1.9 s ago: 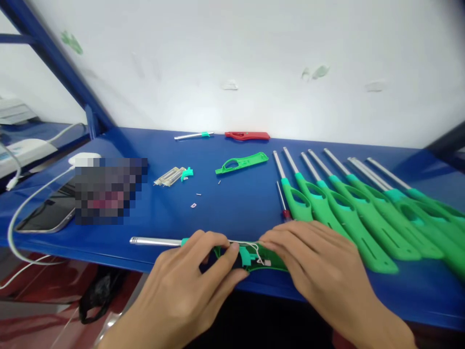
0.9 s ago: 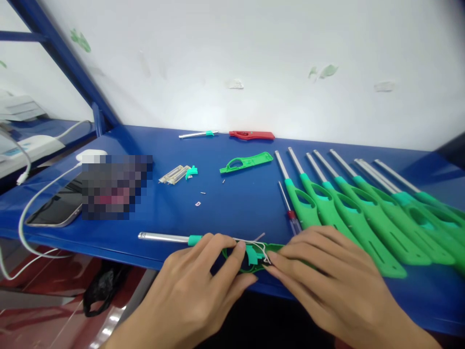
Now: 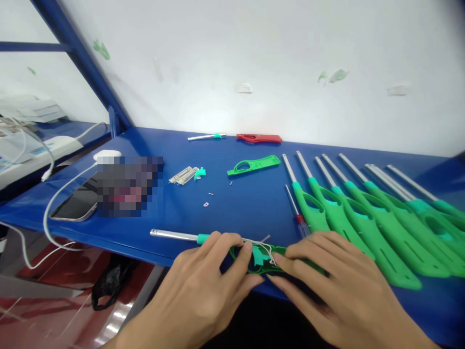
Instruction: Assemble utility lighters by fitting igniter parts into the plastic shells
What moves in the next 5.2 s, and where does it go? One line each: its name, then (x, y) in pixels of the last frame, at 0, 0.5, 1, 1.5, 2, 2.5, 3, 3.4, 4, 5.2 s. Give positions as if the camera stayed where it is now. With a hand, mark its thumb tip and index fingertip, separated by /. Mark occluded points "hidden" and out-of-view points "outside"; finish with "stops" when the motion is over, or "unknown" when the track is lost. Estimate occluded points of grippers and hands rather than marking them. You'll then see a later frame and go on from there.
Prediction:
green lighter body with metal nozzle: (258, 257) (255, 252) stops
clear gas canister: (179, 175) (179, 175) (179, 175) (178, 176) (177, 177) (176, 169) (224, 199) (298, 247) (299, 246) (304, 242)
tiny white valve lever: (206, 205) (206, 205) (206, 205) (206, 205) (206, 205) (206, 205) (206, 205) hidden hidden (279, 233)
left hand: (255, 273)/(253, 250) (205, 235)/(220, 227) (215, 240)/(231, 242) (194, 180)/(199, 177) (183, 174)/(180, 180) (177, 171)/(170, 180) (277, 253)/(282, 267) (201, 199)/(202, 188) (204, 198)/(206, 209) (266, 227)/(285, 238)
right hand: (280, 269)/(274, 265) (283, 261)/(272, 255) (282, 261)/(272, 256) (300, 250)/(285, 252) (299, 250)/(289, 263) (303, 249)/(291, 255) (299, 264)/(272, 246) (301, 251)/(288, 228) (302, 250)/(291, 238) (303, 249)/(292, 235)

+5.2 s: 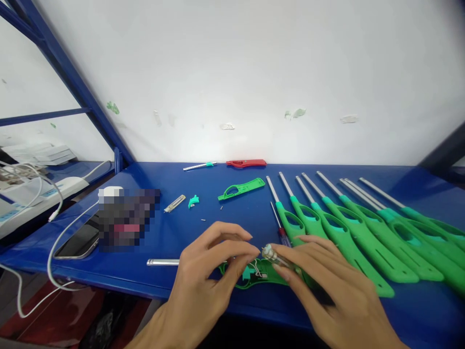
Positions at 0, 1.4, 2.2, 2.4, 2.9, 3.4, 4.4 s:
clear gas canister: (279, 258) (272, 270) (285, 249) (286, 249) (276, 258) stops
tiny white valve lever: (259, 252) (259, 256) (269, 241) (267, 241) (261, 256) stops
left hand: (247, 248)/(263, 256) (242, 254)/(253, 260) (245, 247)/(255, 235) (250, 255)/(259, 251) (251, 257)/(264, 260) (252, 256)/(264, 259) (252, 257)/(262, 263)
right hand: (285, 266)/(272, 253) (282, 281)/(265, 256) (291, 260)/(276, 238) (293, 258)/(277, 242) (286, 258)/(278, 254) (284, 258)/(274, 252) (284, 258)/(274, 251)

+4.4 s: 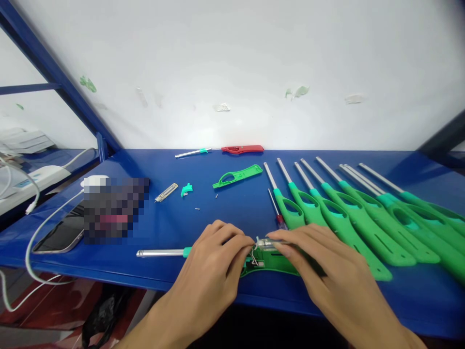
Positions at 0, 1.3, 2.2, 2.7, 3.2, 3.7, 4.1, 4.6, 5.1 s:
left hand: (248, 246)/(258, 251) (250, 247)/(259, 250) (249, 245)/(257, 249) (248, 259)/(251, 230) (246, 268)/(249, 247) (242, 264)/(247, 252) (239, 265)/(252, 253) (240, 264)/(251, 253) (239, 261)/(249, 251)
right hand: (282, 246)/(271, 240) (283, 245)/(269, 241) (288, 244)/(271, 242) (282, 247)/(271, 242) (281, 248)/(270, 244) (279, 252)/(264, 245) (276, 253)/(264, 251) (285, 246)/(275, 244) (287, 245)/(270, 245)

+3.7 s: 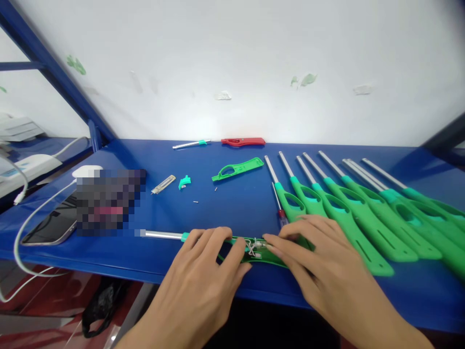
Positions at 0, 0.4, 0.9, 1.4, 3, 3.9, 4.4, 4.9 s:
green lighter body with metal nozzle: (244, 249) (243, 249) (243, 248) (244, 246) (233, 247) stops
green plastic shell half: (238, 169) (238, 169) (238, 169) (238, 169) (283, 218) (265, 252) (263, 247) (247, 248)
clear gas canister: (269, 246) (269, 246) (270, 245) (268, 242) (253, 247) (253, 247) (253, 247) hidden
left hand: (242, 258)/(247, 246) (239, 260)/(252, 247) (239, 258)/(251, 248) (239, 256)/(249, 245) (212, 237)/(225, 237) (208, 238)/(220, 247) (202, 237)/(211, 235) (201, 241)/(219, 229)
right hand: (280, 247)/(265, 239) (276, 248)/(265, 246) (286, 241)/(276, 238) (288, 239)/(271, 240) (276, 238)/(267, 193) (277, 262)/(257, 231) (273, 258)/(255, 231) (254, 256)/(239, 231)

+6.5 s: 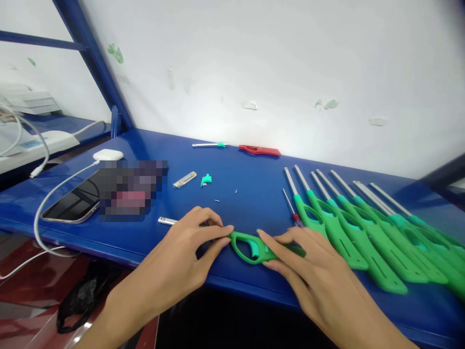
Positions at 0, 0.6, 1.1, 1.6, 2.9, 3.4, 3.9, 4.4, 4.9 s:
green plastic shell half: (267, 249) (267, 251) (261, 256) (265, 253) (271, 262) (268, 265) (268, 259) stops
left hand: (227, 238)/(238, 233) (232, 248)/(240, 238) (224, 246)/(249, 246) (230, 257)/(252, 255) (241, 265)/(264, 259) (247, 252)/(262, 252) (224, 258)/(251, 252) (235, 264)/(257, 263) (232, 258)/(261, 258)
right hand: (272, 259)/(256, 234) (270, 260)/(261, 234) (268, 267)/(259, 252) (272, 267)/(262, 251) (277, 273)/(260, 256) (269, 274)/(250, 262) (276, 270)/(264, 254) (281, 273)/(267, 252) (279, 281)/(269, 253)

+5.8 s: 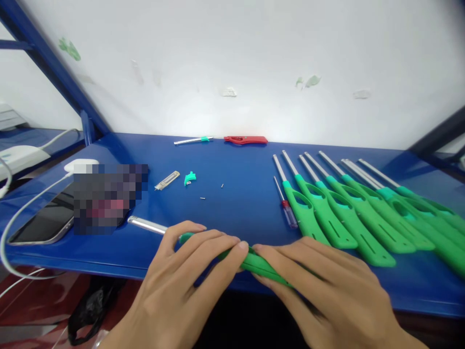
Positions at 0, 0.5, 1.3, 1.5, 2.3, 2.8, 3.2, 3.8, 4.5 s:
green lighter body with metal nozzle: (236, 256) (236, 253) (250, 262) (252, 253) (263, 238) (267, 248) (267, 253) (266, 245) (260, 212)
green plastic shell half: (254, 261) (255, 254) (273, 265) (271, 255) (283, 242) (287, 251) (286, 255) (285, 250) (270, 225)
left hand: (215, 264)/(245, 256) (196, 251)/(235, 244) (209, 259)/(237, 237) (214, 246)/(243, 228) (204, 234)/(223, 220) (186, 244)/(227, 227) (191, 251)/(229, 233) (211, 239)/(239, 222) (197, 202)/(203, 195)
right hand: (270, 268)/(257, 252) (268, 264)/(258, 249) (285, 277)/(269, 245) (284, 262)/(268, 242) (296, 249)/(281, 230) (299, 256)/(282, 236) (295, 263)/(280, 238) (298, 261)/(282, 238) (272, 242)/(259, 223)

